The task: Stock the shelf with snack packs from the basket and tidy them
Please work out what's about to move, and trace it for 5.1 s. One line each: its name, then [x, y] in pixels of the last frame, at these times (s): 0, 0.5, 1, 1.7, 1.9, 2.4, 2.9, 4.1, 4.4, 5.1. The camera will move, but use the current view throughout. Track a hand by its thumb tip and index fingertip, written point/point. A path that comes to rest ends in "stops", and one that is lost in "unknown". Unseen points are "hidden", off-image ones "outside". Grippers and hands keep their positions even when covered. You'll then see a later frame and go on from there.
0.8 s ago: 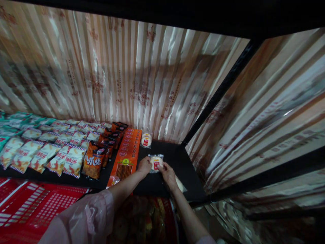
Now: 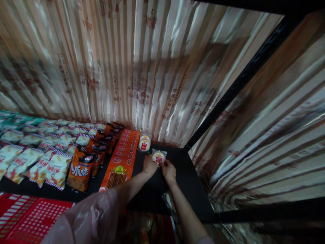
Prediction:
round white rice cracker pack: [159, 157] [161, 151] [160, 146] stops
left hand: [154, 161]/[154, 159] [157, 163]/[157, 153] [159, 163]/[159, 153] [159, 161]/[158, 151] [158, 161]/[158, 151] [157, 161]/[158, 151] [144, 165]/[146, 158] [131, 170]/[130, 158] stops
right hand: [161, 161]/[162, 162] [162, 154]/[163, 156] [162, 149]/[163, 151] [160, 146]/[161, 147] [159, 146]/[161, 148] [160, 146]/[161, 147] [150, 143]/[150, 141] [134, 153]/[133, 151] stops

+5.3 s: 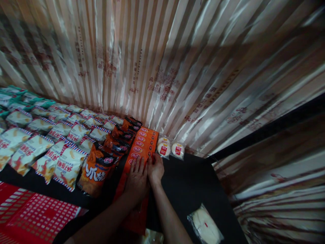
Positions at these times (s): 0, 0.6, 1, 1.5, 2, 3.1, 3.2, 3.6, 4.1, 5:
left hand: [148, 178]/[148, 163] [148, 177]/[147, 162] [147, 178]/[146, 162] [148, 177]/[147, 162] [148, 178]/[147, 162] [147, 174]/[146, 162] [147, 174]/[146, 163] [147, 176]/[147, 163] [147, 175]/[146, 163] [139, 167]/[140, 159]
right hand: [151, 158]/[152, 154] [150, 157]/[150, 154] [150, 157]/[150, 153] [150, 157]/[151, 154] [152, 158]/[151, 153] [157, 169]/[153, 162] [156, 169]/[152, 163] [154, 172]/[151, 166] stops

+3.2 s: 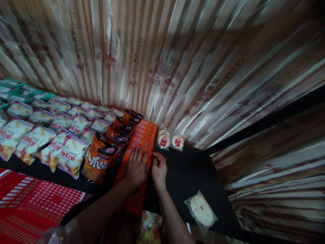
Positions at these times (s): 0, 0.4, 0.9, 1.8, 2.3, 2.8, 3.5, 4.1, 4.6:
left hand: [148, 164]/[147, 154] [148, 165]/[148, 154] [147, 165]/[147, 154] [140, 157]/[141, 150] [143, 155]/[138, 145] stops
right hand: [156, 160]/[153, 154] [155, 162]/[151, 157] [152, 161]/[151, 156] [153, 161]/[151, 156] [157, 159]/[154, 152] [155, 154]/[153, 149] [154, 152]/[153, 148] [154, 152]/[153, 148] [156, 154]/[155, 148]

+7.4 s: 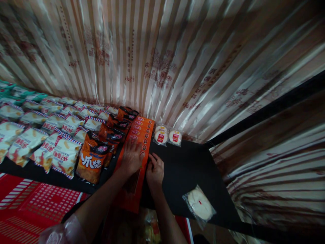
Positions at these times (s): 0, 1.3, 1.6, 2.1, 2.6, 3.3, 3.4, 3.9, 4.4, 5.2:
round white rice cracker pack: [199, 204] [195, 199] [187, 207] [179, 214] [177, 226] outside outside outside [173, 225] [166, 188]
left hand: [143, 152]/[141, 144] [170, 240]/[176, 223] [174, 236]/[182, 219] [170, 228]/[178, 213] [169, 235]/[175, 225] unknown
right hand: [152, 163]/[149, 155] [198, 205]/[196, 193] [190, 213]/[188, 198] [192, 230]/[182, 211] [198, 230]/[188, 208] [171, 235]/[172, 209] outside/[164, 216] outside/[164, 231] [175, 234]/[173, 220] [172, 193]/[168, 190]

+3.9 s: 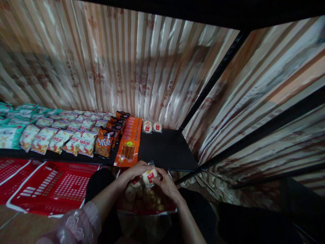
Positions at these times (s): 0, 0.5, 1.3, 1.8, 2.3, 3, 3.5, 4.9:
round white rice cracker pack: [150, 177] [155, 163] [153, 153] [153, 145] [156, 141] [160, 133] [160, 129] [159, 126]
left hand: [154, 167]/[150, 174] [154, 161]/[153, 163] [147, 152]/[147, 151] [146, 148]/[148, 145] [151, 144]/[151, 140] [156, 138]/[157, 134] [157, 137]/[158, 132] [158, 136]/[160, 132]
right hand: [152, 178]/[151, 170] [156, 167]/[157, 166] [156, 155]/[155, 156] [156, 148]/[155, 149] [159, 144]/[158, 144] [164, 136]/[163, 136] [163, 133]/[163, 132] [163, 131]/[165, 130]

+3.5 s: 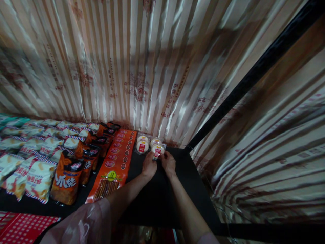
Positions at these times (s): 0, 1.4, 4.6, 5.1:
left hand: [152, 162]/[156, 153] [154, 161]/[157, 154] outside outside
right hand: [163, 154]/[162, 153] [162, 152]/[166, 150] outside outside

